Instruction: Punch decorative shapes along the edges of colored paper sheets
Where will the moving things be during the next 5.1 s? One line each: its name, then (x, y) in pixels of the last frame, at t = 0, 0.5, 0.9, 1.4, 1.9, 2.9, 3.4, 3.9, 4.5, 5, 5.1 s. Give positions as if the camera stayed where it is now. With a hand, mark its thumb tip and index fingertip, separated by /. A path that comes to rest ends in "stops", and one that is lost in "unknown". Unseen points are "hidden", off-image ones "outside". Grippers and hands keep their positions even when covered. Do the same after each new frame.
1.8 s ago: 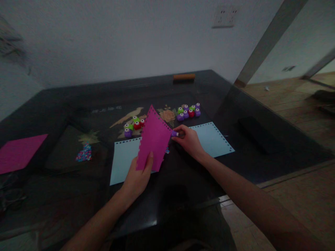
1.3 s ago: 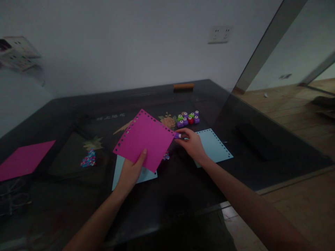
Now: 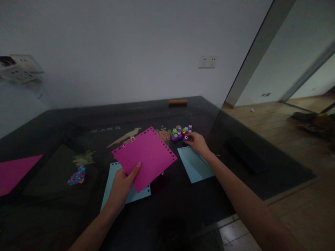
pink paper sheet with punched edges: (145, 157) (147, 158) (146, 157) (152, 160) (154, 159) (205, 155) (202, 160) stops
left hand: (142, 163)/(142, 166) (143, 164)/(143, 169) (142, 163)/(141, 167) (145, 166)/(144, 172) (142, 165)/(145, 167) (186, 177)/(192, 172) (187, 179)/(190, 166) (188, 180)/(189, 167) (188, 180)/(189, 168) (189, 181)/(192, 170) (189, 181)/(192, 170)
right hand: (186, 143)/(185, 138) (188, 142)/(185, 136) (187, 138)/(186, 136) (167, 156)/(172, 158) (170, 153)/(173, 154) (214, 149)/(216, 147) (209, 152)/(211, 151) (209, 152)/(211, 151) (211, 151)/(212, 149) (211, 153)/(212, 152) (211, 153)/(212, 153)

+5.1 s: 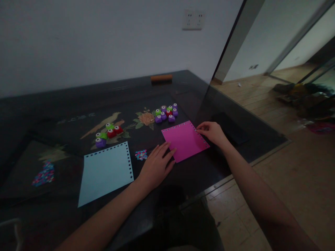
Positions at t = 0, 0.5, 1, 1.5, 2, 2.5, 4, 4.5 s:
light blue paper sheet with punched edges: (106, 172) (106, 172) (106, 172) (106, 172) (106, 172) (106, 172) (100, 169) (87, 167)
left hand: (173, 161)/(176, 150) (173, 161)/(177, 150) (173, 161)/(177, 150) (173, 162)/(176, 150) (94, 153)/(100, 147) (100, 161)/(99, 151) (87, 154)/(84, 154) (73, 149)/(70, 151)
right hand: (196, 131)/(197, 130) (197, 130)/(198, 131) (196, 130)/(199, 132) (196, 130)/(199, 131) (197, 127)/(200, 128) (134, 144)/(131, 139) (121, 148)/(123, 147) (112, 154)/(121, 154)

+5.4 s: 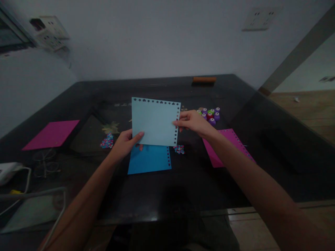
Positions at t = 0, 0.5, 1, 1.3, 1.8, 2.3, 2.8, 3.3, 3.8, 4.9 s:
light blue paper sheet with punched edges: (155, 122) (157, 123) (162, 123) (186, 121) (193, 123) (193, 122) (192, 123) (192, 119) (199, 115) (203, 110)
red craft punch: (155, 122) (155, 122) (155, 122) (155, 122) (155, 122) (155, 122) (155, 122) (154, 121) (152, 119) (176, 138)
left hand: (145, 134)/(141, 142) (145, 134)/(142, 145) (145, 131)/(145, 142) (144, 131)/(147, 135) (143, 126)/(145, 121) (151, 124)/(149, 119) (154, 124)/(153, 117) (156, 124)/(154, 121) (155, 122)/(153, 116) (178, 139)/(176, 133)
right hand: (172, 124)/(174, 125) (170, 129)/(171, 129) (174, 128)/(174, 127) (194, 129)/(194, 128) (198, 132)/(199, 131) (200, 132)/(198, 131) (199, 132)/(198, 131) (202, 127)/(200, 131) (202, 128)/(202, 126) (200, 130)/(199, 127)

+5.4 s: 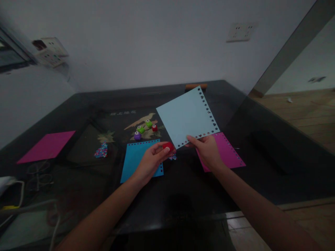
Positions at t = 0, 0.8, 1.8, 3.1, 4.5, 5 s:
light blue paper sheet with punched edges: (187, 118) (186, 117) (180, 123) stops
right hand: (187, 137)/(187, 135) (186, 138)/(186, 137) (178, 145)/(180, 145) stops

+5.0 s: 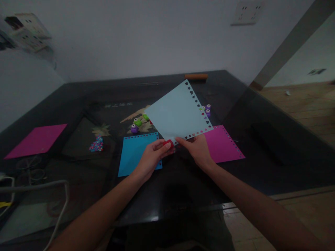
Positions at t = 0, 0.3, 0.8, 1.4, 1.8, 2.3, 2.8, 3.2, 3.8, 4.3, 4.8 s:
light blue paper sheet with punched edges: (180, 114) (180, 113) (180, 114) (180, 113) (180, 113) (180, 114) (181, 125) (180, 132) (180, 130) (179, 130) (177, 130)
right hand: (176, 138)/(178, 138) (176, 138)/(178, 138) (176, 138)/(178, 138) (176, 138)/(177, 138) (175, 139)/(178, 140) (175, 139)/(177, 140) (167, 146)/(169, 139) (167, 146)/(169, 140) (175, 138)/(175, 140) (176, 137)/(178, 139) (175, 139)/(178, 141)

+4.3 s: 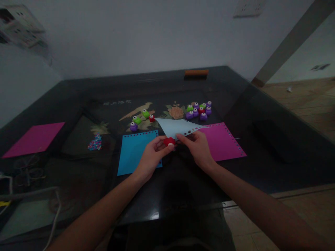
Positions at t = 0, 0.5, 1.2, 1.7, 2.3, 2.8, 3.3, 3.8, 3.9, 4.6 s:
light blue paper sheet with punched edges: (180, 128) (178, 128) (175, 129) (187, 196) (183, 181) (182, 182) (181, 182) (183, 183) (183, 183) (181, 183)
red craft punch: (170, 143) (170, 144) (172, 152) (168, 149) (170, 152) (170, 154) (170, 154) (170, 157) (170, 156) (172, 159)
left hand: (174, 145)/(171, 140) (174, 146)/(172, 140) (171, 154)/(165, 140) (167, 162)/(172, 153) (166, 159)/(169, 151) (167, 162)/(169, 153) (165, 160)/(171, 153) (165, 162)/(173, 155) (165, 162)/(173, 156) (166, 166)/(172, 159)
right hand: (176, 135)/(178, 137) (175, 137)/(178, 139) (183, 146)/(179, 147) (184, 155)/(176, 157) (183, 158)/(176, 159) (182, 157)/(176, 160) (181, 159)/(176, 161) (182, 160)/(176, 163) stops

